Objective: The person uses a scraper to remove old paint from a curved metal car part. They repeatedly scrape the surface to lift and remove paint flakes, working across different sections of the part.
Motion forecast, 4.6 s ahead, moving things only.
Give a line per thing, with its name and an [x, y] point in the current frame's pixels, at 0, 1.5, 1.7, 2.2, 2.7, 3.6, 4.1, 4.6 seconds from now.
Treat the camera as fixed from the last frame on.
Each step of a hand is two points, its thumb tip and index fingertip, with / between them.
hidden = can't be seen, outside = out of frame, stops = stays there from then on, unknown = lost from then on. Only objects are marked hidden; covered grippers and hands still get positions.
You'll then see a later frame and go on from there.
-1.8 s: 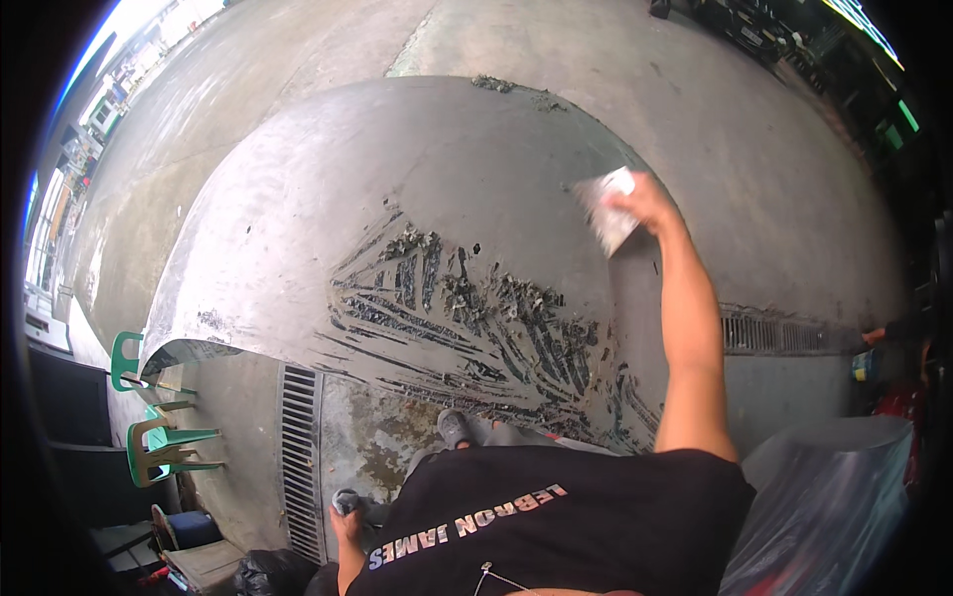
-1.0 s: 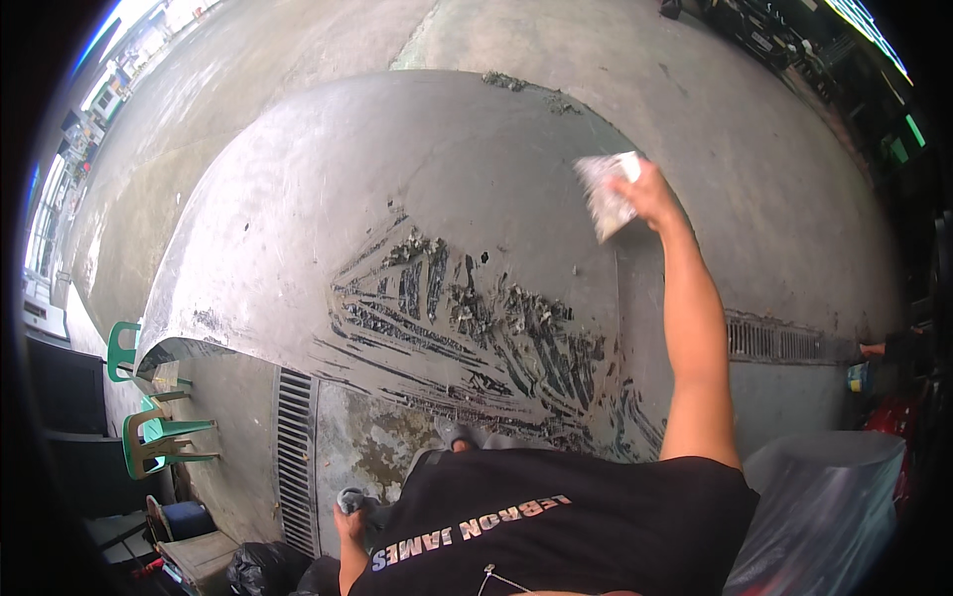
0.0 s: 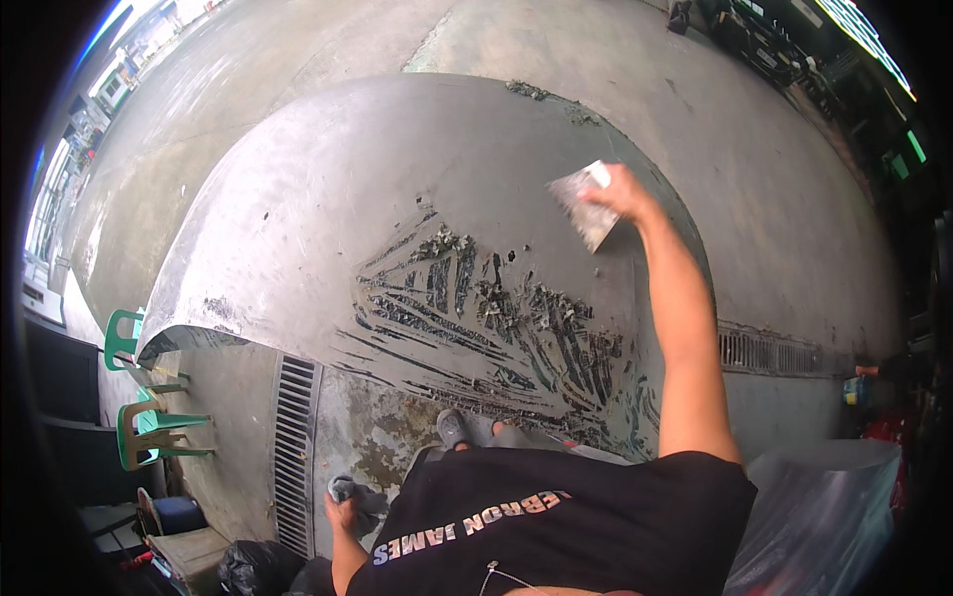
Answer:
metal scraper with white grip: [585, 204] [571, 264] [550, 292] [551, 242] [543, 247] [537, 269] [535, 277] [545, 209]
crumpled grey rag: [344, 490] [363, 479] [369, 474] [367, 472] [375, 484] [378, 496] [377, 469] [387, 481]
left hand: [353, 496]/[341, 487] [373, 486]/[356, 477] [380, 482]/[362, 474] [379, 480]/[360, 471] [384, 490]/[367, 484] [390, 500]/[371, 495] [386, 476]/[367, 476] [399, 490]/[382, 490]
right hand: [583, 197]/[588, 186] [566, 257]/[565, 240] [553, 283]/[550, 266] [547, 231]/[554, 220] [539, 239]/[542, 226] [531, 257]/[527, 244] [525, 267]/[522, 254] [535, 208]/[534, 187]

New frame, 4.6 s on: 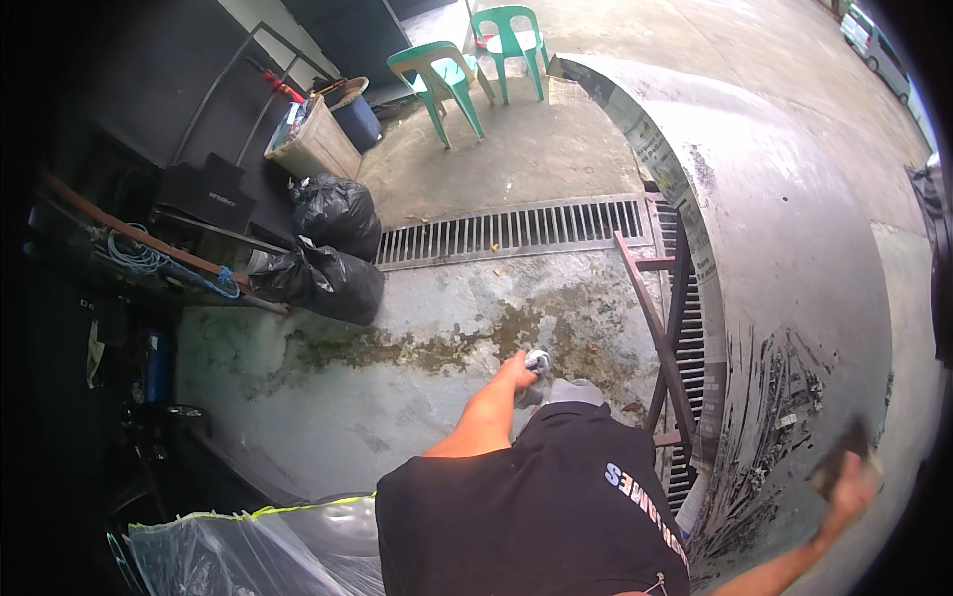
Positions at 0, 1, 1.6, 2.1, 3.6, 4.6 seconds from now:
metal scraper with white grip: [846, 463] outside outside [796, 530] [738, 545] [769, 543]
crumpled grey rag: [536, 364] [575, 339] [591, 340] [574, 335] [566, 343] [564, 341]
left hand: [532, 378]/[522, 358] [570, 352]/[575, 335] [587, 353]/[596, 336] [571, 349]/[581, 336] [560, 356]/[565, 341] [558, 354]/[563, 338]
right hand: [849, 458]/[856, 449] outside outside [793, 538]/[797, 538] [749, 547]/[754, 548] [778, 536]/[782, 535]

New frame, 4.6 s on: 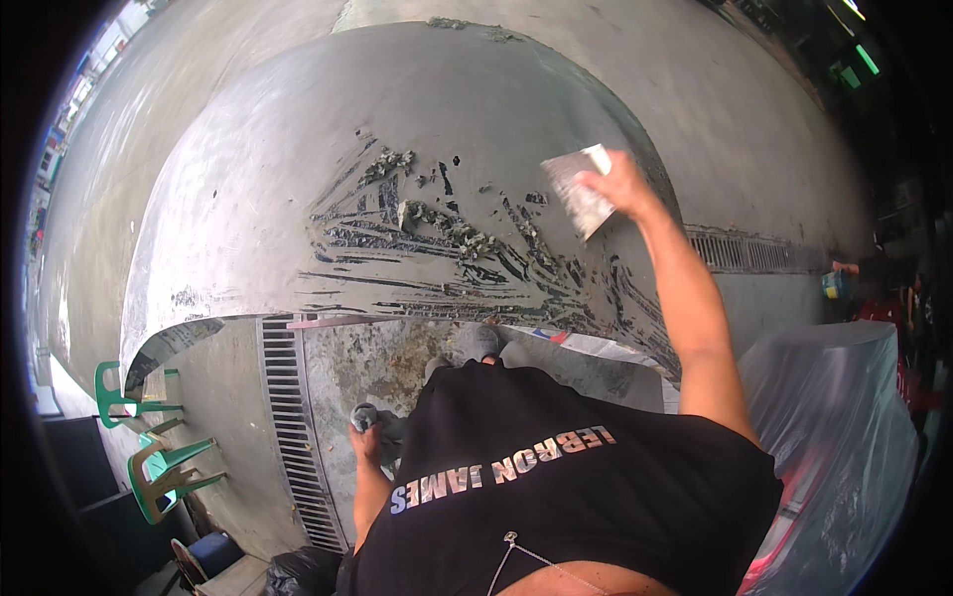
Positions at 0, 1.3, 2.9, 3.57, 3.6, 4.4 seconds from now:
metal scraper with white grip: [581, 189] [541, 186] [519, 163] [553, 153] [567, 150] [589, 212]
crumpled grey rag: [366, 417] [367, 420] [371, 434] [377, 438] [376, 439] [383, 430]
left hand: [378, 425]/[365, 416] [380, 426]/[364, 419] [385, 441]/[371, 432] [391, 443]/[373, 439] [392, 444]/[373, 440] [392, 436]/[377, 431]
right hand: [572, 180]/[575, 170] [535, 178]/[536, 167] [511, 156]/[516, 143] [545, 148]/[555, 130] [564, 142]/[574, 125] [578, 198]/[595, 186]

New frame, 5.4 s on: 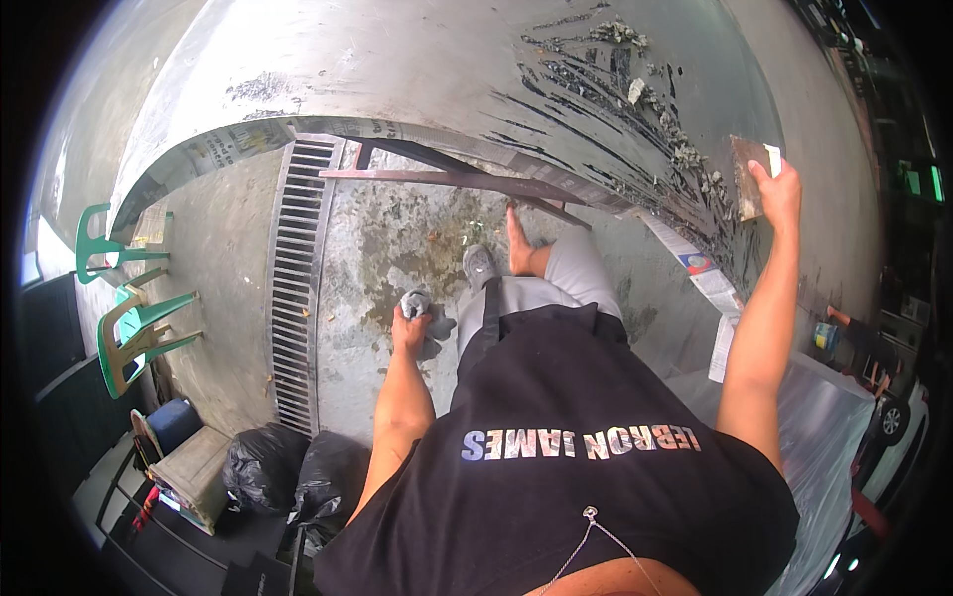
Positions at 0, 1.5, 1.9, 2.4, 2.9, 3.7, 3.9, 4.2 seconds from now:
metal scraper with white grip: [753, 174] [738, 146] stops
crumpled grey rag: [415, 305] [396, 291] [396, 291] [397, 284] [397, 281] stops
left hand: [427, 316]/[406, 305] [407, 300]/[402, 281] [411, 299]/[407, 283] [407, 296]/[403, 279] [408, 291]/[408, 274] stops
right hand: [753, 161]/[763, 161] [736, 159]/[745, 156] [741, 158]/[749, 152] [734, 159]/[744, 151] stops

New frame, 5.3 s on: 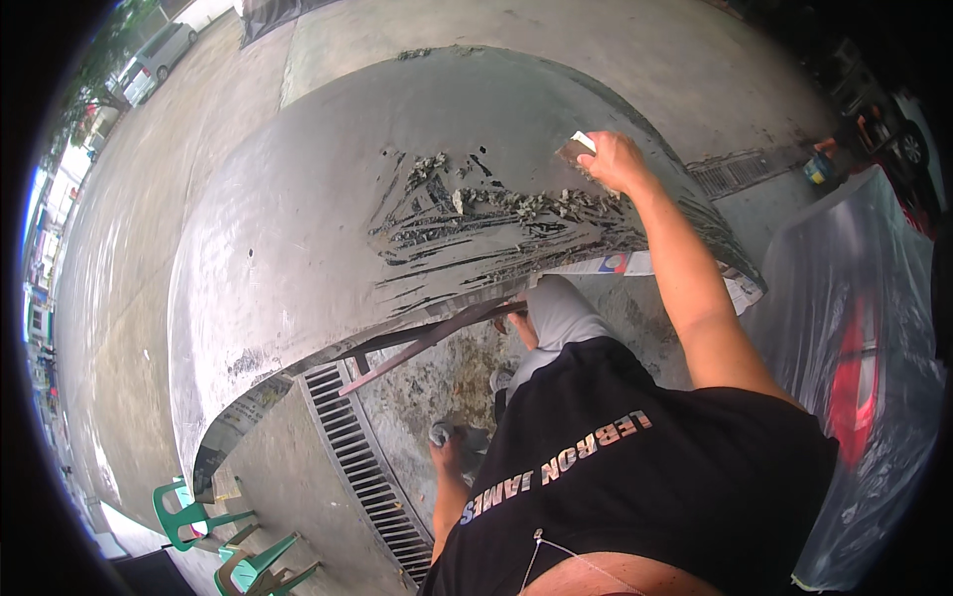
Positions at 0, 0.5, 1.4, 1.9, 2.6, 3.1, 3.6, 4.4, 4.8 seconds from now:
metal scraper with white grip: [579, 152] [582, 152] [587, 159] [648, 144] [659, 187] [671, 185] [666, 174] [645, 196] [644, 191]
crumpled grey rag: [442, 435] [444, 439] [449, 434] [439, 429] [443, 425] [452, 440] [460, 422] [470, 434] [473, 431]
left hand: [458, 438]/[448, 427] [459, 441]/[445, 434] [461, 434]/[448, 428] [452, 431]/[439, 424] [455, 430]/[443, 421] [466, 442]/[452, 438] [475, 423]/[460, 416] [487, 437]/[470, 432] [491, 433]/[476, 429]
right hand: [583, 158]/[588, 140] [584, 156]/[589, 141] [584, 156]/[590, 142] [642, 135]/[647, 126] [660, 181]/[657, 170] [666, 178]/[661, 170] [661, 169]/[657, 164] [649, 185]/[650, 177] [651, 180]/[652, 171]

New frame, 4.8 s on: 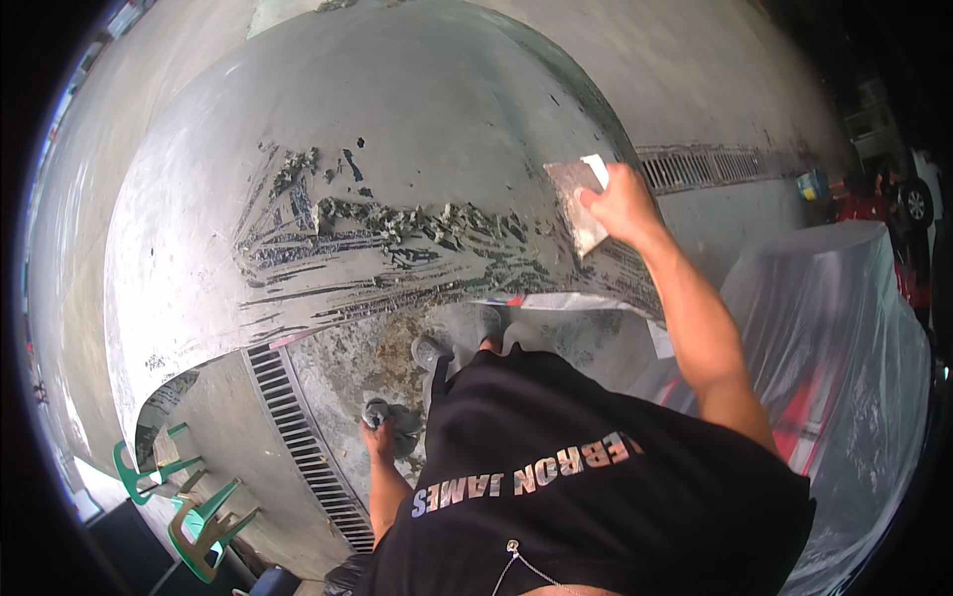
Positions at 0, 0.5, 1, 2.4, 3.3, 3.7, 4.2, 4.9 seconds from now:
metal scraper with white grip: [578, 201] [585, 205] [605, 202] [534, 173] [544, 149] [571, 124] [503, 120] [612, 182]
crumpled grey rag: [377, 413] [380, 411] [378, 412] [369, 446] [368, 438] [362, 440] stops
left hand: [393, 417]/[381, 410] [388, 422]/[374, 412] [391, 419]/[377, 409] [385, 448]/[370, 438] [382, 443]/[365, 435] [377, 443]/[360, 434] [381, 455]/[365, 449] [379, 445]/[365, 437]
right hand: [589, 189]/[594, 176] [594, 198]/[592, 185] [606, 195]/[600, 185] [540, 165]/[542, 156] [551, 141]/[551, 129] [562, 118]/[559, 109] [499, 117]/[499, 105] [611, 173]/[611, 161]

